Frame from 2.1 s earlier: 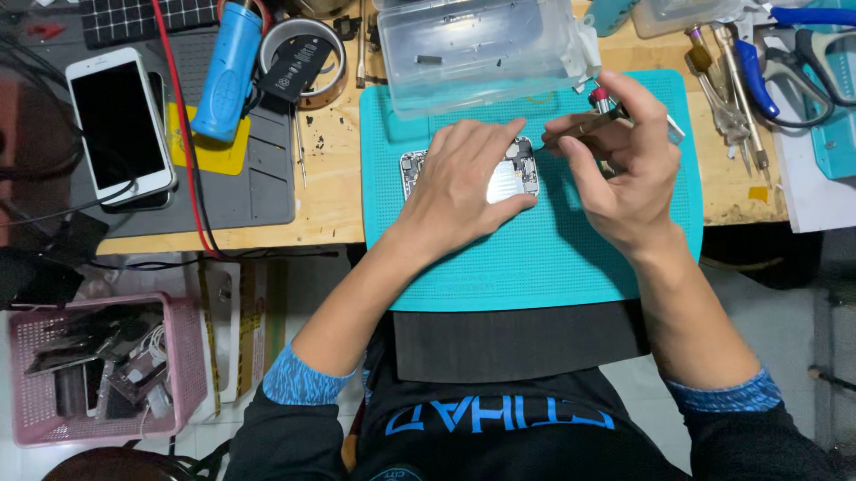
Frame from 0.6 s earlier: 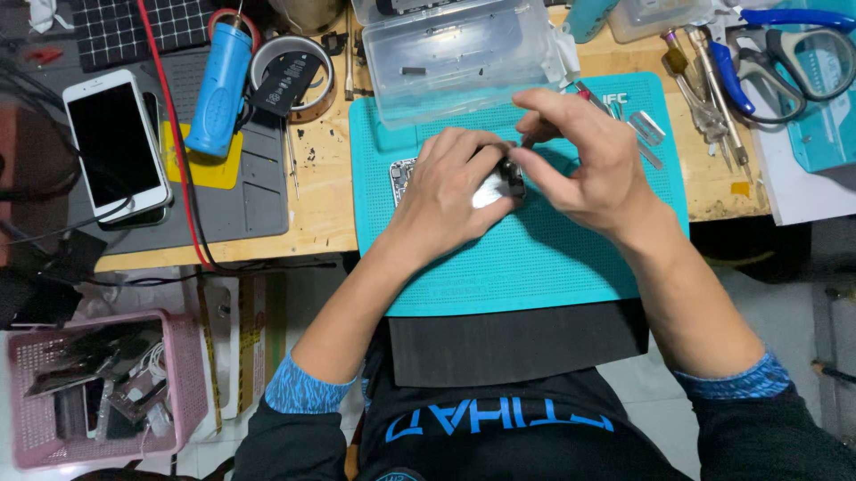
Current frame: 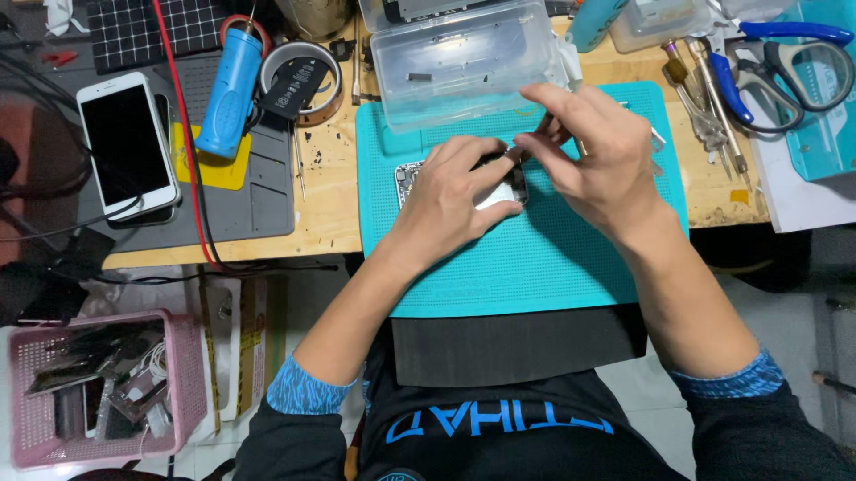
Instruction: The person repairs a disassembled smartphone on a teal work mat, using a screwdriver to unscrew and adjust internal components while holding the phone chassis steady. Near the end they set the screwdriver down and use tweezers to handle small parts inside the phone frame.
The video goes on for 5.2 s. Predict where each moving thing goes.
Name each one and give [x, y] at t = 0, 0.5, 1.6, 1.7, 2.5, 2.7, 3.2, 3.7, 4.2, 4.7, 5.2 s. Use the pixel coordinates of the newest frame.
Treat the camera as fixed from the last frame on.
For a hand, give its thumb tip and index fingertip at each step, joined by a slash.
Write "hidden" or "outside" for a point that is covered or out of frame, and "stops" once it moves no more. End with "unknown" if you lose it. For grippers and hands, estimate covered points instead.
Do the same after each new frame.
brass precision screwdriver: [539, 132] [539, 129] [536, 134] [541, 128] [544, 131] [548, 128] [564, 119] [510, 47] [584, 65] [575, 159] [564, 159]
left hand: [516, 212]/[517, 157] [517, 211]/[512, 151] [515, 210]/[505, 151] [516, 210]/[506, 148] [517, 210]/[508, 143] [516, 210]/[510, 140] [510, 215]/[501, 134] [463, 218]/[442, 143] [484, 217]/[470, 134] [506, 212]/[502, 121] [508, 213]/[508, 122]
right hand: [523, 137]/[526, 90] [529, 144]/[526, 99] [531, 150]/[524, 91] [533, 149]/[525, 90] [528, 154]/[541, 82] [531, 151]/[544, 81] [540, 144]/[574, 55] [513, 23]/[505, 24] [560, 89]/[568, 72] [553, 170]/[589, 121] [545, 172]/[574, 121]

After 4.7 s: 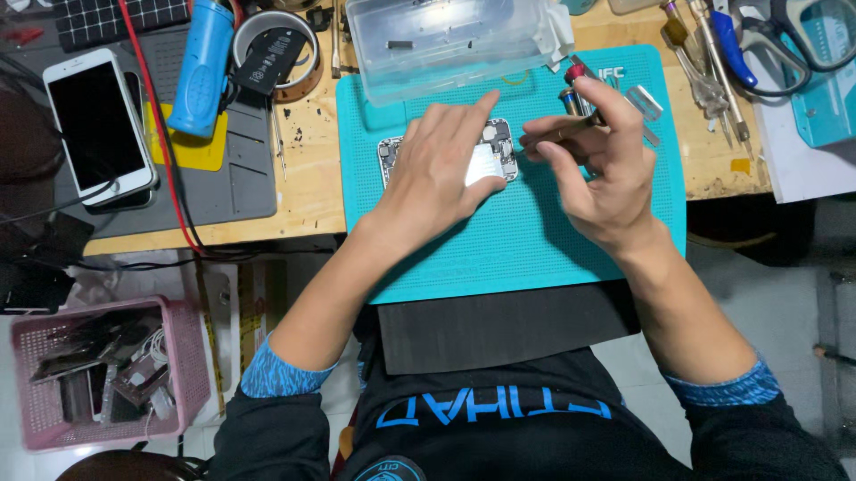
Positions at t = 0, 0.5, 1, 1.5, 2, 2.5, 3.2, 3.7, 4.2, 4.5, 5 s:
brass precision screwdriver: [568, 130] [557, 130] [536, 125] [521, 118] [519, 121] [528, 116] [527, 120] stops
left hand: [499, 188]/[492, 92] [501, 189]/[498, 92] [497, 184]/[492, 100] [499, 182]/[491, 103] [500, 183]/[492, 104] [500, 183]/[497, 118] [499, 186]/[495, 124] [501, 183]/[495, 126] [501, 183]/[496, 128] [501, 186]/[496, 129] [494, 200]/[491, 136]
right hand: [546, 143]/[582, 88] [538, 145]/[567, 88] [509, 133]/[519, 90] [514, 134]/[510, 83] [512, 131]/[505, 80] [521, 129]/[517, 76] [521, 139]/[519, 76] [520, 138]/[517, 77] [518, 136]/[513, 72] [519, 135]/[520, 71] [517, 137]/[517, 78]

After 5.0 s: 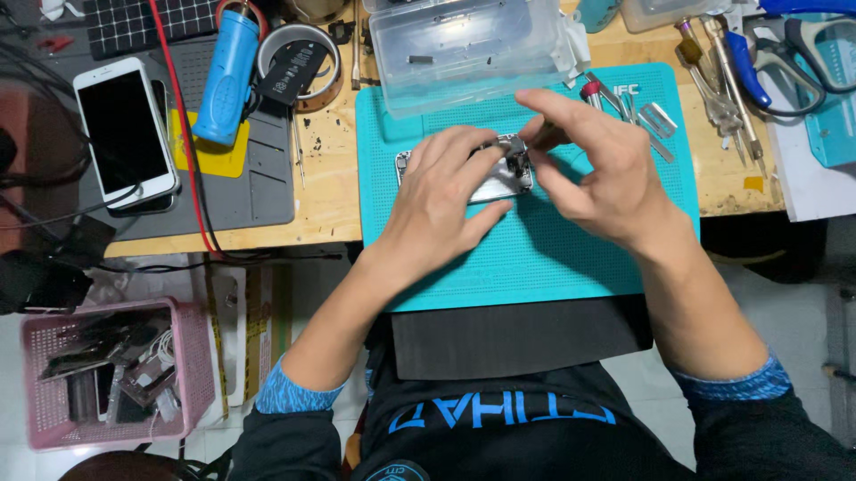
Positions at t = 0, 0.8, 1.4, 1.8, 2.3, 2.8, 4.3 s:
brass precision screwdriver: [538, 136] [551, 126] [545, 27] [540, 23] [580, 138] [564, 144] [550, 121]
left hand: [506, 212]/[505, 149] [504, 199]/[487, 124] [505, 173]/[481, 119] [510, 181]/[490, 122] [507, 196]/[490, 130] [503, 196]/[484, 133] [503, 195]/[488, 142]
right hand: [531, 150]/[533, 93] [532, 155]/[545, 73] [551, 5]/[537, 2] outside [562, 148]/[599, 88] [540, 160]/[563, 104] [538, 143]/[546, 85]

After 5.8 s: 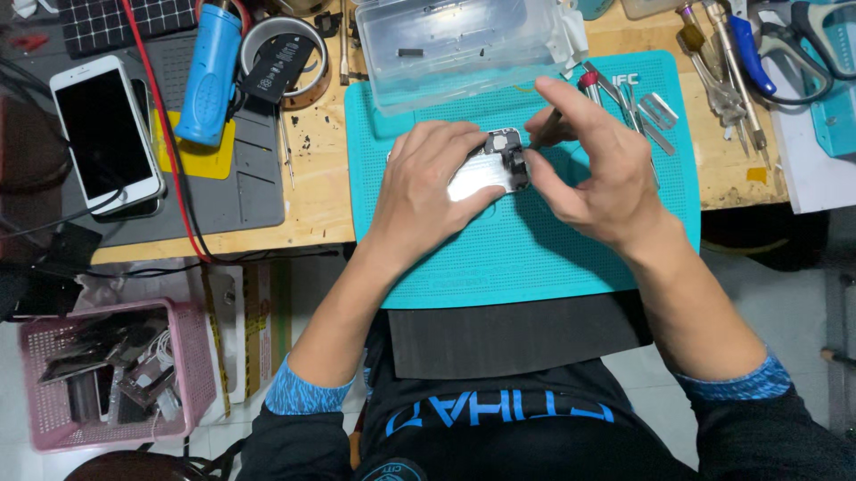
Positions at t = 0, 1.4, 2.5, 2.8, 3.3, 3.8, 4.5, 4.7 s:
brass precision screwdriver: [551, 122] [589, 18] [580, 135] [574, 139] [555, 143] [558, 135] [557, 130] [560, 127]
left hand: [499, 192]/[482, 138] [454, 209]/[419, 136] [514, 193]/[519, 107] [514, 193]/[518, 106] [513, 190]/[529, 119] stops
right hand: [529, 150]/[547, 81] [577, 45]/[568, 27] [557, 154]/[593, 94] [554, 156]/[588, 95] [544, 152]/[548, 105] [548, 148]/[552, 93] [541, 151]/[548, 88] [541, 151]/[550, 86]

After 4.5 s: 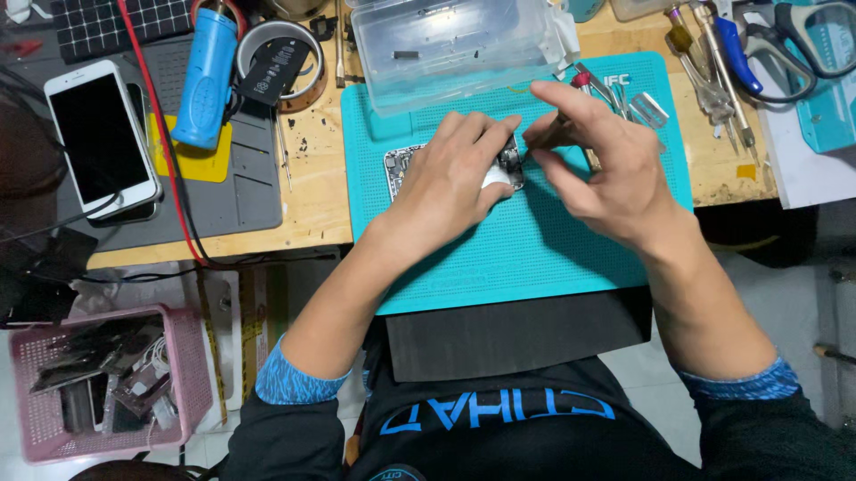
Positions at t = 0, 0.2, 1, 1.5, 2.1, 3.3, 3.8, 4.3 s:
brass precision screwdriver: [551, 130] [554, 126] [557, 123] [614, 50] [577, 123] [587, 124] [584, 133] [586, 125]
left hand: [507, 192]/[517, 116] [508, 193]/[517, 117] [486, 204]/[485, 107] [456, 209]/[441, 114] [499, 197]/[497, 119] [503, 188]/[518, 123] stops
right hand: [536, 150]/[541, 88] [536, 151]/[543, 86] [536, 152]/[558, 72] [572, 86]/[585, 50] [548, 146]/[558, 128] [557, 141]/[572, 126] [553, 149]/[568, 133] [559, 143]/[574, 128]

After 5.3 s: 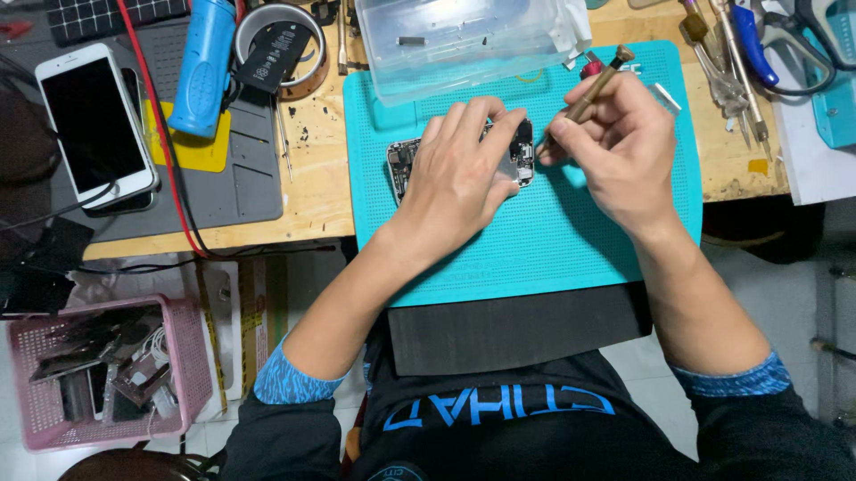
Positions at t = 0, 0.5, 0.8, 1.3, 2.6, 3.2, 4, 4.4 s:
brass precision screwdriver: [588, 98] [604, 106] [607, 108] [578, 126] [598, 118] stops
opened smartphone chassis: [460, 160] [459, 160] [463, 159] [466, 160] [475, 171] [467, 166] stops
curved metal tweezers: hidden hidden hidden [635, 94] [629, 98] [547, 148] [521, 162] [519, 165]
left hand: [512, 187]/[522, 115] [511, 191]/[517, 90] [495, 196]/[476, 90] [472, 165]/[467, 115] [498, 203]/[500, 128] [488, 200]/[489, 118] [493, 204]/[489, 109] [493, 203]/[488, 111]
right hand: [559, 119]/[573, 101] [575, 123]/[590, 105] [578, 118]/[589, 109] [561, 125]/[562, 118] [632, 111]/[642, 89] [544, 157]/[540, 139] [530, 173]/[530, 158] [526, 175]/[531, 160]

